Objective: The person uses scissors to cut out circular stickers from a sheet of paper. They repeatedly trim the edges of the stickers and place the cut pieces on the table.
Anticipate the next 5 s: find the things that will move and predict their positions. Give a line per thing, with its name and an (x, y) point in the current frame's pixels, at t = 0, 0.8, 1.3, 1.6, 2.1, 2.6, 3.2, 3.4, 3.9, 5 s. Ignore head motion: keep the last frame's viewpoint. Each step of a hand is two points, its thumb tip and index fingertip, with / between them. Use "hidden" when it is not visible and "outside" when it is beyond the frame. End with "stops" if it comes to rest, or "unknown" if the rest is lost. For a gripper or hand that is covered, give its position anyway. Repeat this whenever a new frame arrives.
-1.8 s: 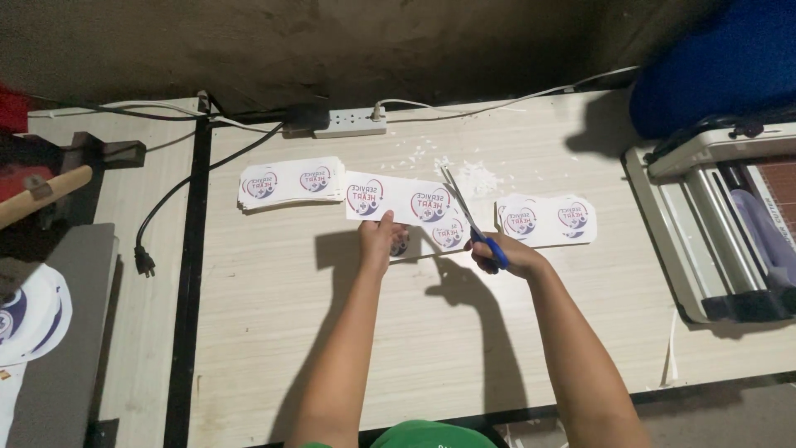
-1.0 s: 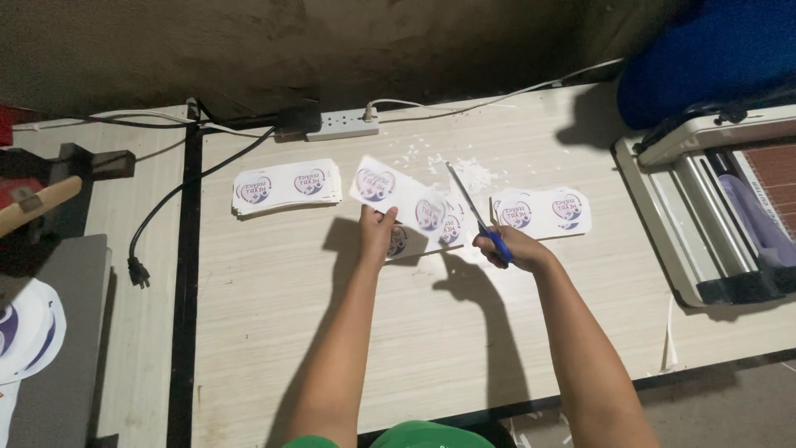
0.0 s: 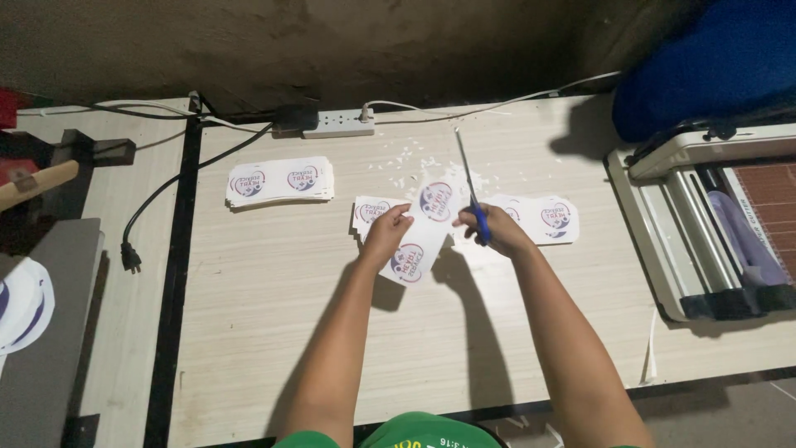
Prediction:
blue-handled scissors: (474, 199) (462, 218) (465, 218) (462, 215) (460, 214) (452, 203) (452, 177) (506, 174) (582, 191) (467, 210)
white sticker sheet with two round logos: (420, 231) (386, 209) (378, 208) (375, 206) (377, 202) (392, 225) (420, 244) (458, 221) (528, 203) (535, 216)
left hand: (411, 219)/(409, 206) (381, 218)/(378, 208) (370, 216)/(370, 207) (366, 214)/(367, 205) (369, 212)/(366, 206) (380, 210)/(380, 219) (421, 224)/(419, 227) (437, 223)/(433, 213) (490, 201)/(488, 192) (379, 238)/(365, 238)
right hand: (461, 215)/(460, 215) (465, 238)/(454, 241) (470, 238)/(463, 244) (467, 235)/(460, 240) (465, 235)/(464, 238) (457, 227)/(456, 227) (445, 208)/(449, 200) (492, 197)/(493, 193) (564, 207)/(574, 208) (461, 231)/(465, 228)

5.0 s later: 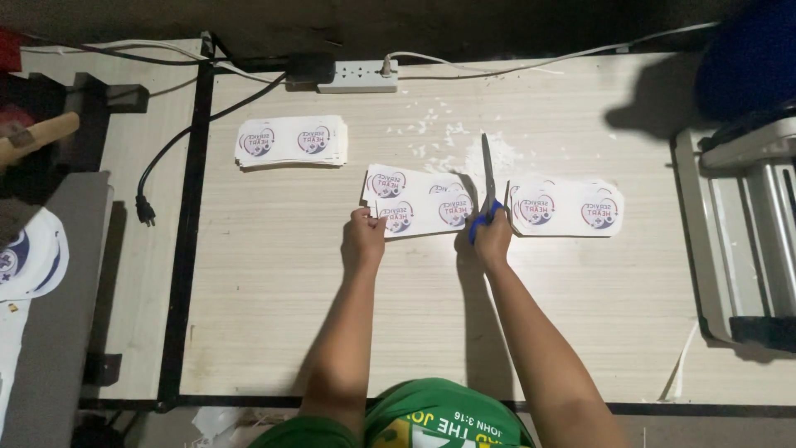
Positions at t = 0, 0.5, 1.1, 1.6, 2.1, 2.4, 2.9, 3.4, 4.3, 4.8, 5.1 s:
blue-handled scissors: (490, 194) (511, 191) (504, 186) (501, 191) (508, 173) (512, 169) (533, 128) (511, 171) (501, 199) (511, 182) (510, 185)
white sticker sheet with two round logos: (424, 215) (427, 190) (408, 153) (406, 150) (437, 177) (438, 174) (449, 174) (417, 154) (409, 142) (434, 185) (434, 185)
left hand: (385, 218)/(370, 216) (366, 189)/(380, 185) (400, 169)/(404, 163) (398, 168)/(398, 158) (420, 171)/(420, 164) (422, 169)/(422, 162) (403, 177)/(422, 177) (406, 165)/(410, 164) (396, 158)/(396, 151) (419, 171)/(420, 159) (419, 170)/(422, 158)
right hand: (480, 217)/(485, 214) (478, 203)/(488, 196) (500, 212)/(490, 207) (503, 223)/(493, 218) (509, 205)/(502, 202) (504, 198)/(507, 195) (494, 168)/(504, 169) (486, 194)/(490, 195) (494, 229)/(494, 226) (506, 216)/(501, 211) (504, 217)/(500, 213)

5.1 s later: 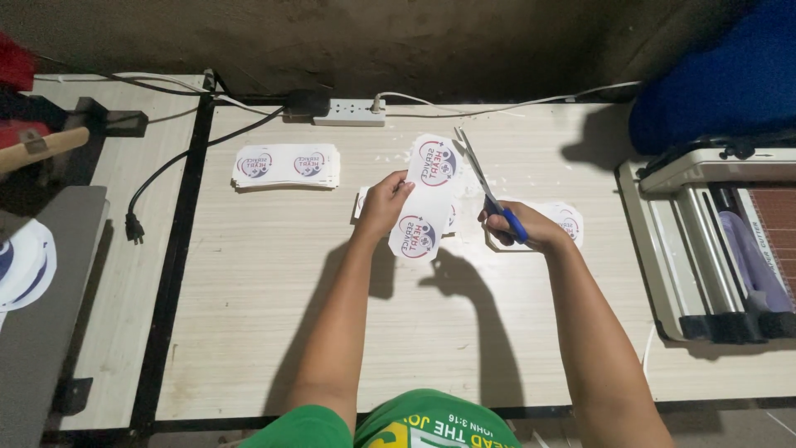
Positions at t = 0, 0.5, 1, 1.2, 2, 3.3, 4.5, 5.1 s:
blue-handled scissors: (490, 195) (486, 194) (479, 180) (487, 197) (593, 210) (478, 206) (441, 206) (493, 200)
white sticker sheet with two round logos: (424, 199) (423, 199) (427, 234) (441, 241) (539, 219) (533, 217) stops
white sticker sheet with two round logos: (405, 213) (405, 213) (405, 213) (405, 213) (405, 213) (400, 212) (402, 209) (436, 169)
left hand: (412, 185)/(413, 175) (413, 184)/(414, 176) (429, 216)/(433, 210) (436, 235)/(438, 228) (499, 214)/(497, 205) (378, 210)/(364, 197) (367, 214)/(359, 213) (428, 174)/(424, 177)
right hand: (488, 220)/(482, 222) (485, 217)/(482, 222) (468, 207)/(471, 197) (478, 222)/(482, 222) (575, 228)/(580, 229) (471, 222)/(476, 222) (438, 229)/(442, 218) (471, 214)/(475, 210)

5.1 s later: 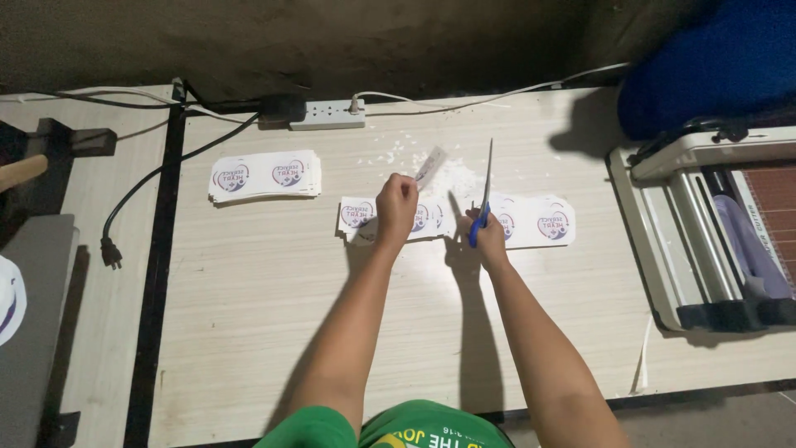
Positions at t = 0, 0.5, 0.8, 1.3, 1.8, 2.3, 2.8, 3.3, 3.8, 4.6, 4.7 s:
blue-handled scissors: (485, 203) (495, 186) (494, 175) (488, 181) (476, 214) (474, 218) (478, 210) (481, 208) (513, 175) (483, 206) (483, 206)
white sticker sheet with two round logos: (423, 174) (440, 182) (409, 183) (393, 181) (385, 174) (380, 179) (413, 205) (417, 211) (442, 199) (399, 171) (400, 171)
left hand: (414, 182)/(410, 186) (398, 195)/(394, 193) (372, 195)/(377, 185) (391, 195)/(389, 189) (382, 188)/(380, 177) (371, 189)/(361, 174) (403, 199)/(396, 177) (406, 200)/(401, 177) (405, 203)/(422, 200) (391, 187)/(401, 188) (392, 186)/(401, 189)
right hand: (463, 219)/(468, 214) (471, 194)/(471, 191) (461, 190)/(465, 187) (470, 197)/(471, 193) (488, 241)/(466, 239) (475, 247)/(470, 245) (480, 231)/(470, 233) (474, 231)/(472, 234) (479, 197)/(485, 197) (487, 227)/(477, 232) (487, 229)/(477, 234)

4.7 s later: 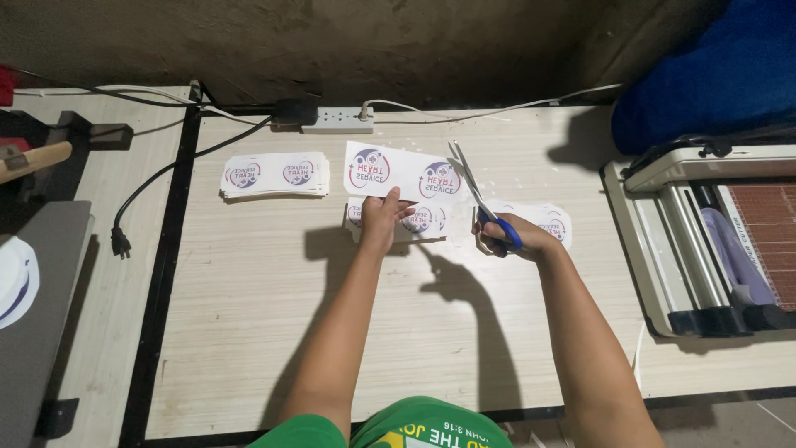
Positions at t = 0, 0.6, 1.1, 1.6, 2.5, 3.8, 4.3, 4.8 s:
blue-handled scissors: (481, 205) (483, 204) (482, 199) (474, 192) (579, 214) (433, 217) (431, 214) (442, 209)
white sticker sheet with two round logos: (403, 173) (417, 198) (425, 204) (423, 241) (527, 229) stops
left hand: (395, 187)/(403, 190) (404, 191)/(400, 177) (413, 197)/(413, 183) (416, 225)/(419, 215) (489, 223)/(496, 220) (378, 230)/(349, 215) (378, 233)/(349, 217) (363, 223)/(356, 218)
right hand: (486, 225)/(475, 233) (484, 224)/(475, 230) (484, 217)/(475, 225) (460, 216)/(462, 212) (572, 231)/(578, 226) (441, 238)/(443, 228) (441, 237)/(444, 227) (438, 229)/(445, 224)

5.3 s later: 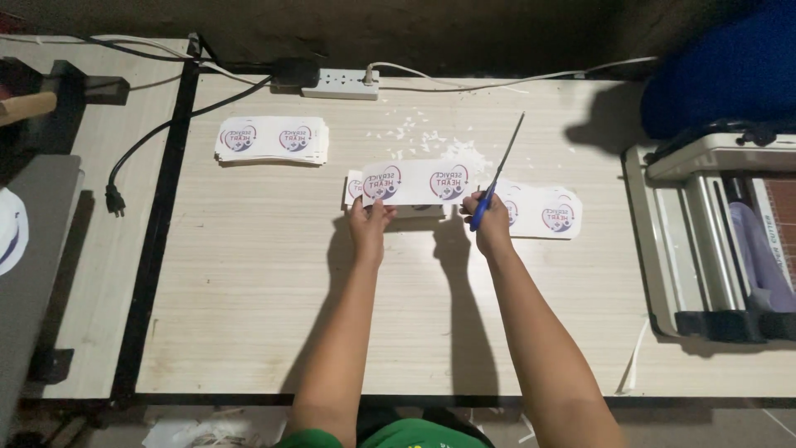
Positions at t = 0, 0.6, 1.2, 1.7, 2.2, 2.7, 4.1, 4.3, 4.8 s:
blue-handled scissors: (491, 188) (513, 181) (506, 210) (497, 210) (492, 202) (481, 195) (485, 191) (480, 193) (479, 200)
white sticker sheet with two round logos: (415, 182) (424, 190) (412, 190) (404, 182) (404, 166) (423, 194) (408, 154) (400, 154) (404, 163)
left hand: (380, 201)/(379, 194) (427, 204)/(419, 195) (414, 206)/(414, 201) (404, 198)/(406, 192) (400, 181)/(404, 178) (407, 186)/(405, 175) (401, 169)/(410, 173) (394, 168)/(401, 166) (390, 174)/(384, 168)
right hand: (466, 199)/(472, 196) (487, 202)/(492, 195) (510, 234)/(493, 234) (509, 237)/(489, 238) (497, 224)/(487, 231) (478, 213)/(476, 222) (479, 209)/(473, 216) (484, 214)/(473, 220) (477, 219)/(476, 227)

